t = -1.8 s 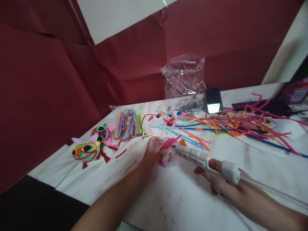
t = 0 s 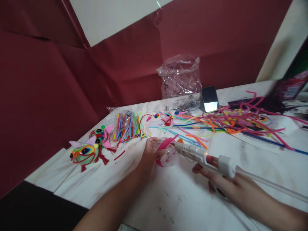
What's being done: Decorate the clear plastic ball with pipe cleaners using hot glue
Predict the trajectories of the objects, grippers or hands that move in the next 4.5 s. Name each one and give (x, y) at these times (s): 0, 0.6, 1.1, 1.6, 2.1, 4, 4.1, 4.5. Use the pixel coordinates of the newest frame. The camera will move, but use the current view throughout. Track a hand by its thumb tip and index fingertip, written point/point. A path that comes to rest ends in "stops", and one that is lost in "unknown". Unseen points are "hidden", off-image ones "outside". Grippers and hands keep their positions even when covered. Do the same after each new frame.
white hot glue gun: (205, 158) (202, 161) (202, 161) (203, 160) (204, 162) (246, 165) stops
right hand: (208, 167)/(203, 172) (206, 169)/(202, 174) (206, 169)/(203, 174) (207, 169)/(202, 173) (209, 169)/(204, 172) (191, 157)/(192, 155) (188, 155)/(192, 159) (189, 152)/(194, 158)

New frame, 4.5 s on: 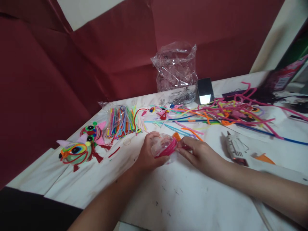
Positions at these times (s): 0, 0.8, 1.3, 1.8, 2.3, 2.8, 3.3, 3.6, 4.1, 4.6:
right hand: (185, 147)/(190, 153) (184, 149)/(186, 152) (183, 149)/(187, 154) (183, 153)/(186, 157) (181, 150)/(188, 156) (182, 147)/(188, 156) (183, 145)/(190, 154) (182, 147)/(189, 154) (182, 151)/(189, 157) (183, 150)/(190, 157)

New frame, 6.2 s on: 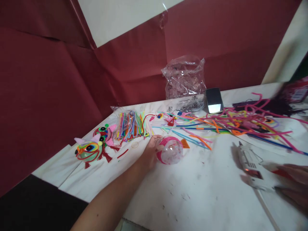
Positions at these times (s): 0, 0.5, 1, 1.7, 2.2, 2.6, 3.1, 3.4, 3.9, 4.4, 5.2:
white hot glue gun: (253, 169) (256, 165) (260, 160) (208, 161) (207, 163) (209, 161) (209, 158) (208, 159) (209, 160) stops
left hand: (171, 147)/(167, 138) (178, 154)/(170, 138) (175, 149)/(169, 138) stops

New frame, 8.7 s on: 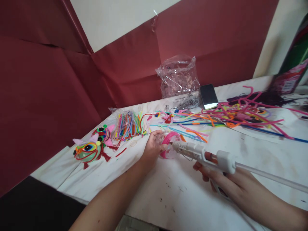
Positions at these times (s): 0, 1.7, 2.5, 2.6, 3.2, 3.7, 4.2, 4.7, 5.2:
white hot glue gun: (205, 156) (211, 162) (211, 162) (211, 162) (213, 161) (213, 161) (211, 163) stops
right hand: (212, 165)/(205, 171) (215, 170)/(217, 178) unknown

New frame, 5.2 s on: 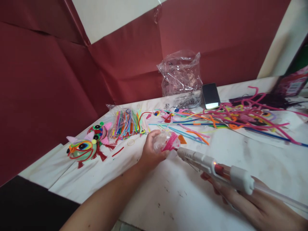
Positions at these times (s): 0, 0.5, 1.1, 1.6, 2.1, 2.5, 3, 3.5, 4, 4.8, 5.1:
clear plastic ball with pink pipe cleaners: (167, 144) (167, 144) (168, 144) (165, 145) (170, 149) (171, 151) (173, 150) (174, 150) (173, 150) (173, 149) (173, 152)
white hot glue gun: (213, 167) (216, 167) (217, 166) (227, 152) (237, 156) (247, 161) stops
left hand: (177, 151)/(167, 132) (178, 151)/(167, 132) (179, 151)/(168, 132) (171, 144)/(163, 131) (180, 157)/(171, 135) (183, 162)/(176, 138) (185, 161)/(178, 137) (183, 162)/(180, 134) (185, 156)/(177, 135) (184, 159)/(176, 137) (185, 159)/(175, 138)
right hand: (223, 181)/(214, 176) (224, 181)/(215, 178) (226, 180)/(217, 177) (236, 162)/(235, 159) unknown

